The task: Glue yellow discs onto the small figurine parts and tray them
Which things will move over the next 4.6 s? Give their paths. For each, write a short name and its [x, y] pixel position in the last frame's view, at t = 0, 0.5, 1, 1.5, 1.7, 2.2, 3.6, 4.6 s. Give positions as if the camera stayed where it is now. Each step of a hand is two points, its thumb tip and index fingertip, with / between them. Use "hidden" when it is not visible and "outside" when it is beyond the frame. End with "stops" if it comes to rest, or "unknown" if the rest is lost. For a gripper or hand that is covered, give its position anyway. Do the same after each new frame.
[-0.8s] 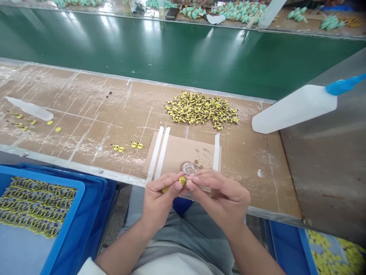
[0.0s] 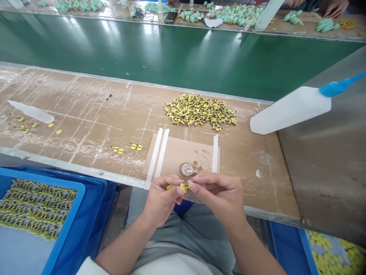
small figurine part with yellow disc: [184, 187] [183, 201] [185, 192] [182, 188] [183, 185] [184, 185] [190, 191] [188, 185]
yellow disc: [169, 187] [172, 193] [171, 187] [168, 188] [168, 189] [165, 196] [169, 200] [167, 200]
left hand: [185, 189]/[181, 183] [184, 203]/[180, 195] [187, 195]/[180, 186] [182, 188]/[180, 181] [181, 186]/[182, 177] [181, 188]/[183, 176] [190, 197]/[189, 187] [187, 191]/[187, 180]
right hand: [191, 188]/[195, 182] [189, 197]/[194, 192] [192, 191]/[197, 187] [190, 188]/[194, 183] [191, 187]/[194, 183] [190, 189]/[195, 186] [195, 196]/[204, 193] [193, 191]/[199, 187]

